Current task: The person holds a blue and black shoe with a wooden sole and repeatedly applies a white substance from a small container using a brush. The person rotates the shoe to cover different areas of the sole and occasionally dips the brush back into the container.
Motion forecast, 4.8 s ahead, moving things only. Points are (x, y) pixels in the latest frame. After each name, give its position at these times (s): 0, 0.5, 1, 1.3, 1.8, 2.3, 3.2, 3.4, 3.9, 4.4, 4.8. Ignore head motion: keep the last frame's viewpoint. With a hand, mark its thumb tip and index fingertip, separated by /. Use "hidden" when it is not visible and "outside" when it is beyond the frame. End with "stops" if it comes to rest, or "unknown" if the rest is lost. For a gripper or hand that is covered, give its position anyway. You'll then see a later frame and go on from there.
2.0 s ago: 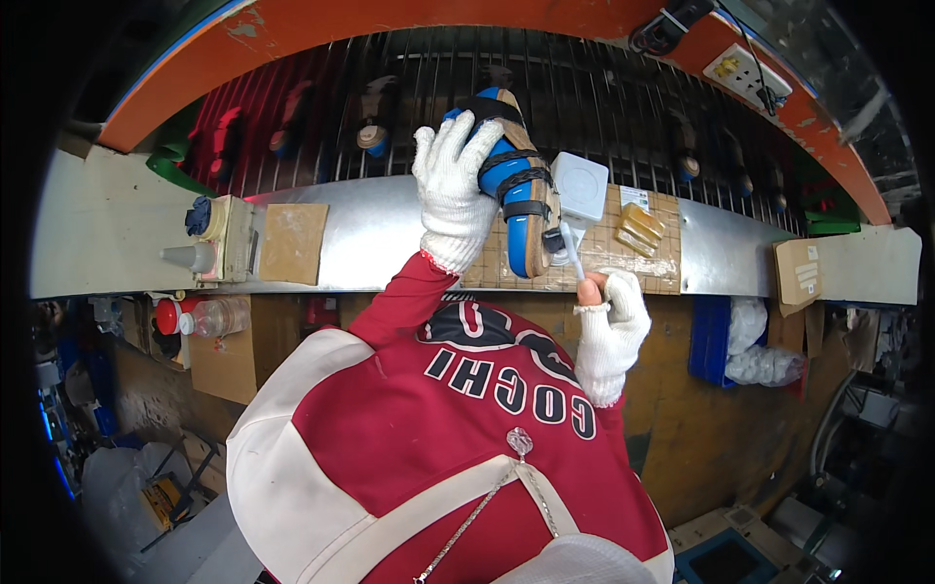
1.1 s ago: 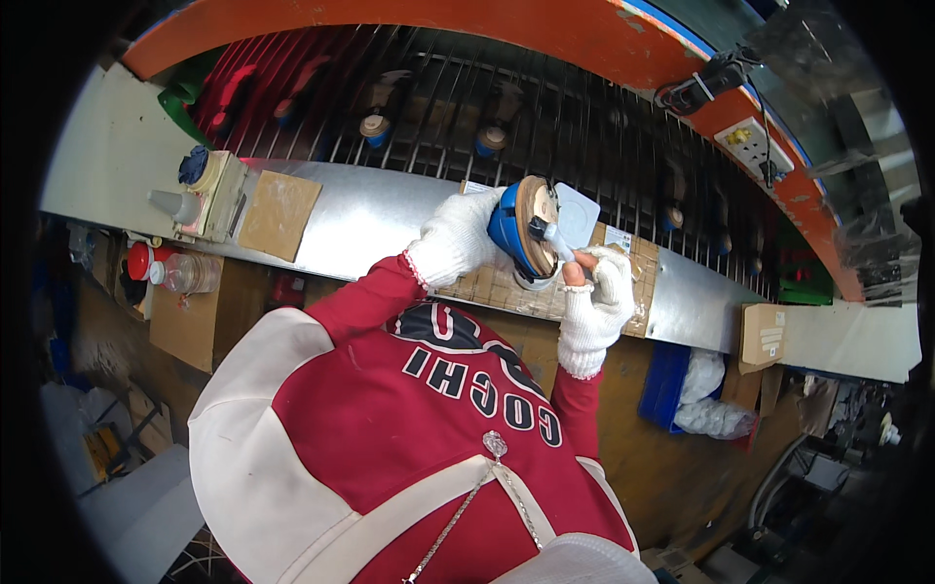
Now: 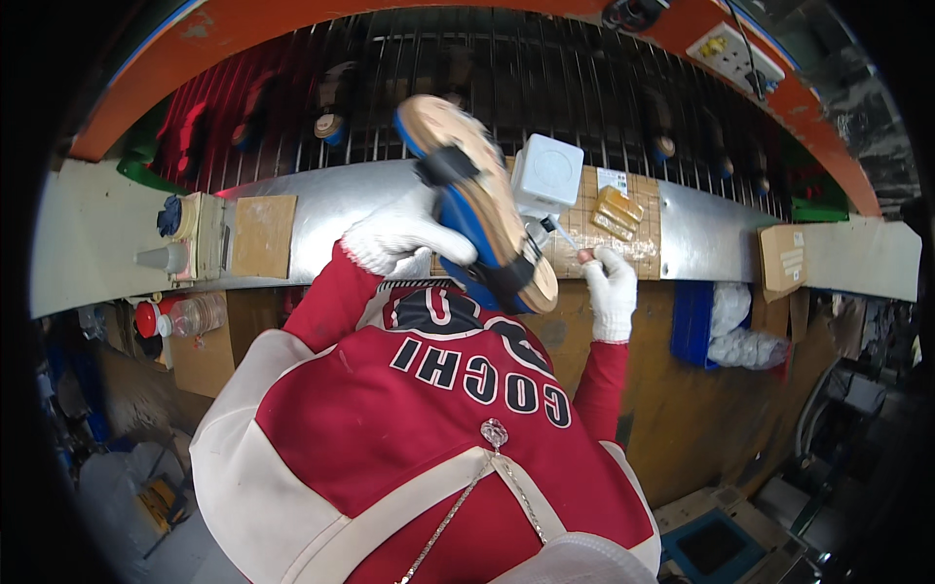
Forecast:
blue and black sandal with wooden sole: (479, 207) (400, 210) (468, 213) (506, 215) (504, 216) (510, 216) (498, 209) (491, 200) (490, 172) (495, 188) (465, 184)
small pale blue brush with dark bristles: (565, 237) (545, 230) (570, 211) (562, 200) (564, 160) (577, 165) (556, 189) (545, 205) (538, 233) (551, 202) (539, 248)
left hand: (462, 257)/(484, 184) (355, 183)/(414, 180) (438, 178)/(461, 180) (488, 204)/(498, 175) (494, 221)/(494, 182) (484, 178)/(513, 179) (481, 181)/(496, 164) (474, 171)/(490, 159) (471, 133)/(486, 133) (469, 148)/(484, 141) (450, 146)/(448, 136)
right hand: (581, 258)/(583, 257) (555, 253)/(565, 249) (582, 238)/(583, 235) (578, 234)/(589, 226) (581, 194)/(594, 186) (591, 198)/(599, 194) (573, 219)/(588, 206) (563, 233)/(577, 220) (557, 256)/(573, 243) (568, 229)/(575, 221) (562, 272)/(573, 263)

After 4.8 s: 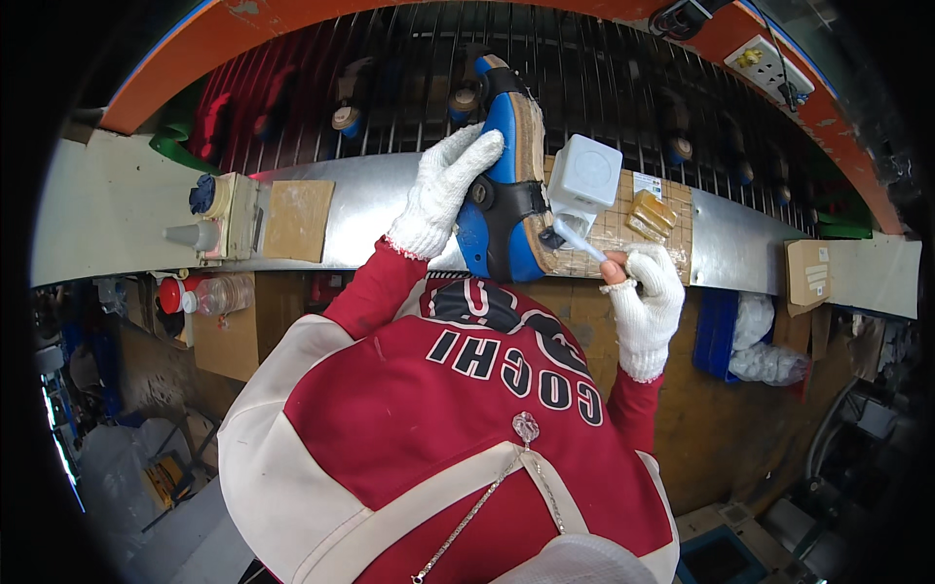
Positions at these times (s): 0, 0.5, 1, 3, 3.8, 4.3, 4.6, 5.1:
blue and black sandal with wooden sole: (508, 175) (491, 191) (486, 220) (527, 137) (588, 109) (565, 109) stops
blue and black sandal with wooden sole: (676, 131) (676, 131) (676, 131) (676, 131) (676, 131) (675, 124) (687, 125) (647, 130)
small pale blue brush with dark bristles: (577, 242) (569, 243) (554, 224) (625, 176) hidden hidden hidden (699, 179)
left hand: (497, 137)/(492, 129) (492, 137)/(505, 145) (516, 156)/(554, 175) (465, 145)/(478, 139) (398, 133)/(399, 140) (402, 135)/(404, 140) (431, 132)/(434, 133) (564, 165)/(559, 144)
right hand: (599, 267)/(609, 259) (588, 261)/(598, 247) (569, 239)/(578, 223) (547, 195)/(583, 196) (571, 119)/(591, 116) (643, 141)/(662, 145) (660, 141)/(677, 142) (659, 206)/(672, 204)

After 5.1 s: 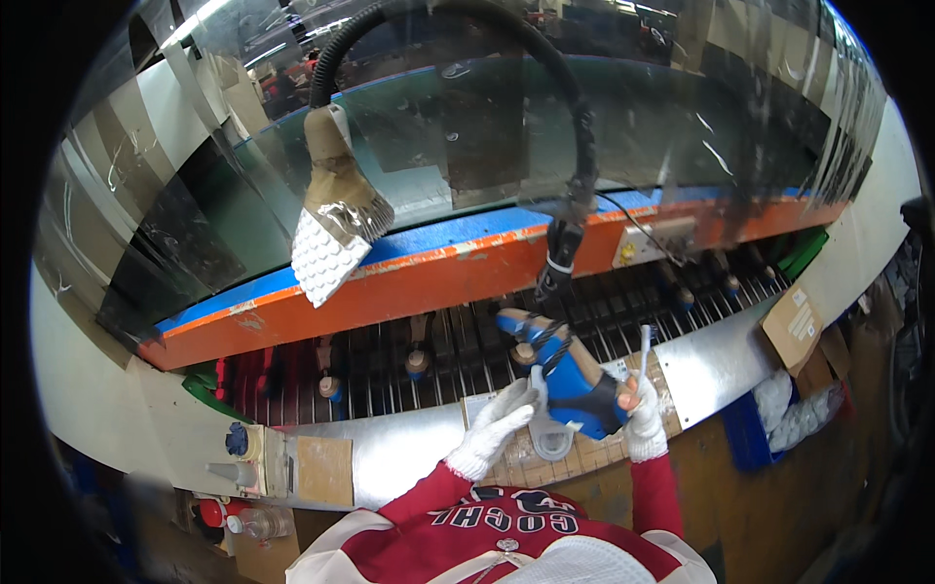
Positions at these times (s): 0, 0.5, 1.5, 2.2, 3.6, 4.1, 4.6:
blue and black sandal with wooden sole: (567, 372) (449, 451) (381, 486) (489, 505) (481, 509) (482, 500) (474, 497)
small pale blue brush with dark bristles: (644, 355) (585, 451) (566, 439) (573, 446) (554, 447) (552, 468) (548, 432)
left hand: (524, 409)/(521, 382) (437, 469)/(444, 417) (397, 457)/(355, 427) (492, 455)/(467, 436) (505, 458)/(497, 466) (503, 445)/(500, 453) (501, 446)/(499, 456)
right hand: (617, 398)/(630, 386) (600, 467)/(603, 462) (581, 454)/(589, 449) (599, 466)/(608, 459) (581, 451)/(585, 438) (571, 487)/(573, 478) (573, 453)/(580, 441)

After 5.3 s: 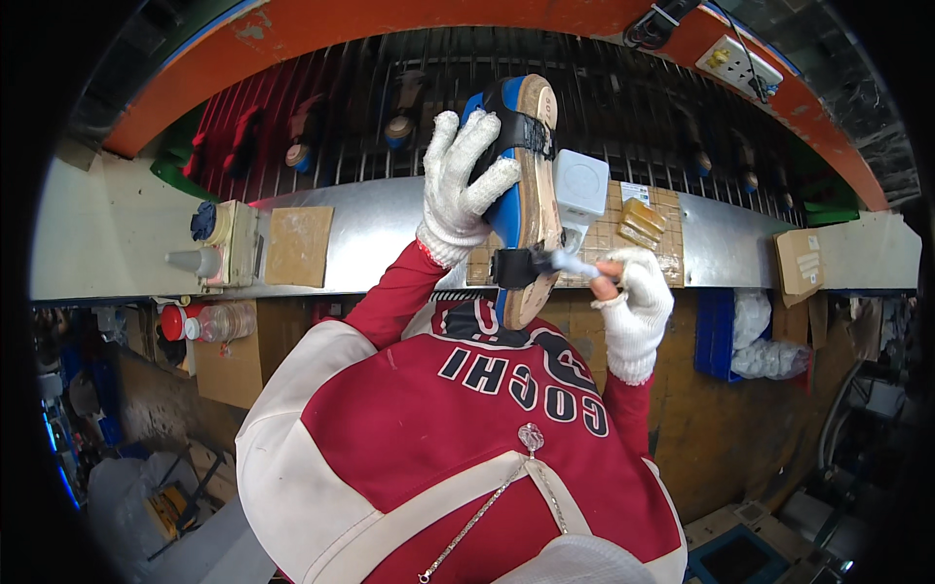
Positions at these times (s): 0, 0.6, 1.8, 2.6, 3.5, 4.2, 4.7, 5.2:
blue and black sandal with wooden sole: (522, 199) (526, 200) (532, 201) (551, 194) (562, 252) (417, 224) (466, 222) (531, 224)
small pale blue brush with dark bristles: (571, 264) (580, 240) (586, 236) (600, 210) (593, 177) (573, 251) (574, 239) (591, 198)
left hand: (513, 188)/(521, 168) (521, 194)/(523, 151) (524, 195)/(526, 139) (552, 244)/(545, 168) (539, 326)/(576, 275) (377, 188)/(465, 192) (416, 174)/(472, 179) (528, 205)/(533, 186)
right hand: (591, 273)/(600, 258) (593, 273)/(599, 267) (600, 265)/(611, 255) (611, 234)/(624, 220) (607, 200)/(611, 188) (586, 273)/(593, 270) (596, 258)/(599, 256) (608, 231)/(619, 219)

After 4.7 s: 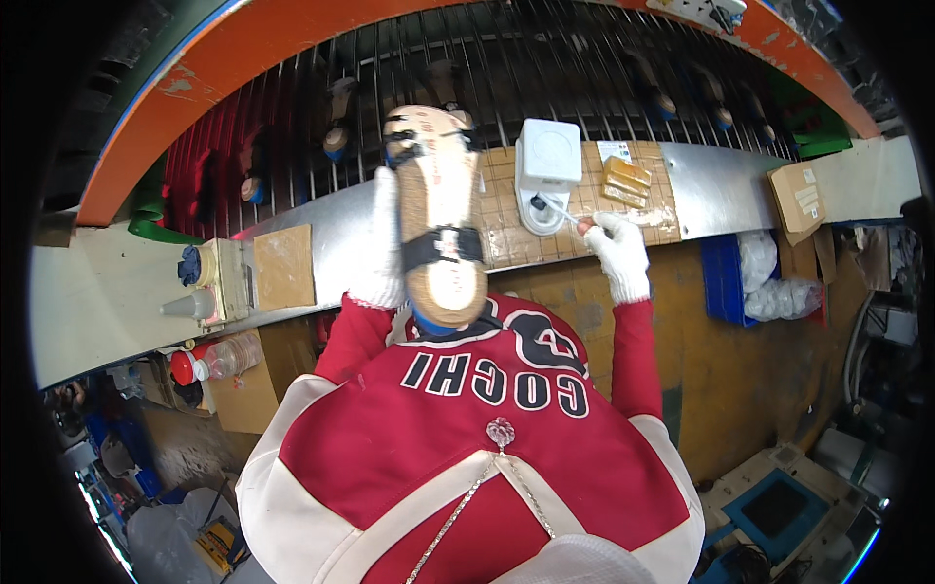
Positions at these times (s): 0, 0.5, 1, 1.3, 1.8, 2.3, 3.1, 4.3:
blue and black sandal with wooden sole: (435, 216) (500, 207) (498, 200) (503, 197) (505, 195) (515, 208) (511, 209) (492, 192)
small pale blue brush with dark bristles: (557, 210) (558, 168) (549, 116) (559, 119) (570, 136) (584, 158) (572, 174) (549, 155)
left hand: (374, 179)/(435, 171) (490, 189)/(496, 166) (502, 204)/(485, 162) (497, 202)/(484, 159) (503, 184)/(502, 154) (513, 167)/(518, 155) (499, 158)/(514, 158) (478, 156)/(474, 146)
right hand: (583, 226)/(586, 223) (583, 200)/(592, 186) (583, 151)/(590, 135) (591, 145)/(601, 128) (597, 160)/(606, 140) (615, 177)/(625, 161) (603, 195)/(612, 182) (580, 187)/(593, 174)

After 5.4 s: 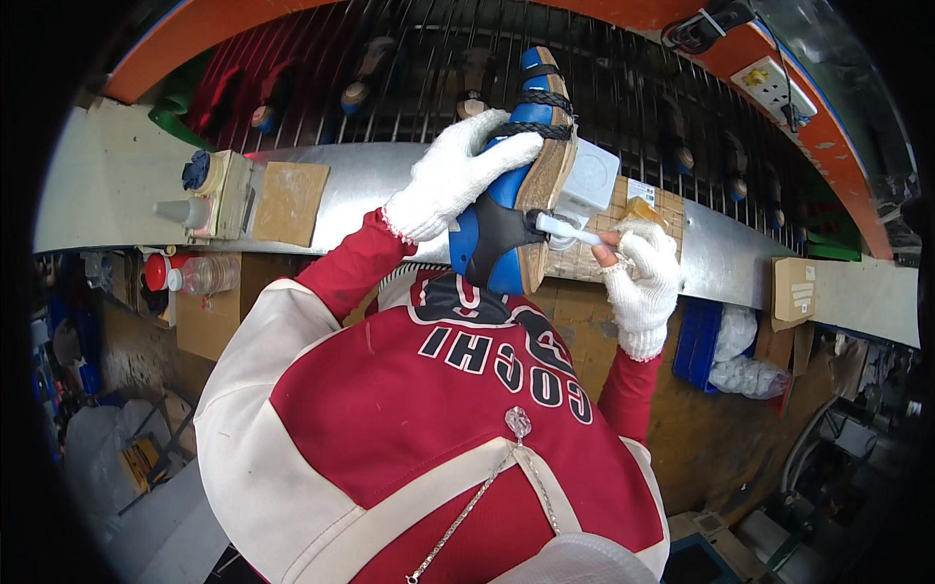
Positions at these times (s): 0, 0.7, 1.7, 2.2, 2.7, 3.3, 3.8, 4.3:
blue and black sandal with wooden sole: (523, 178) (528, 188) (509, 190) (500, 216) (478, 234) (469, 181) (493, 140) (594, 119)
small pale blue brush with dark bristles: (567, 231) (579, 251) (570, 253) (553, 229) (539, 225) (551, 167) (611, 170) (661, 140)
left hand: (529, 142)/(522, 120) (534, 143)/(527, 135) (504, 135)/(509, 139) (528, 198)/(549, 187) (488, 206)/(528, 227) (448, 137)/(490, 146) (446, 118)/(473, 115) (407, 121)/(424, 117)
right hand: (593, 252)/(604, 237) (600, 274)/(605, 266) (586, 274)/(597, 259) (569, 246)/(576, 230) (569, 236)/(574, 221) (575, 200)/(582, 201) (535, 188)/(569, 184) (620, 122)/(633, 135)

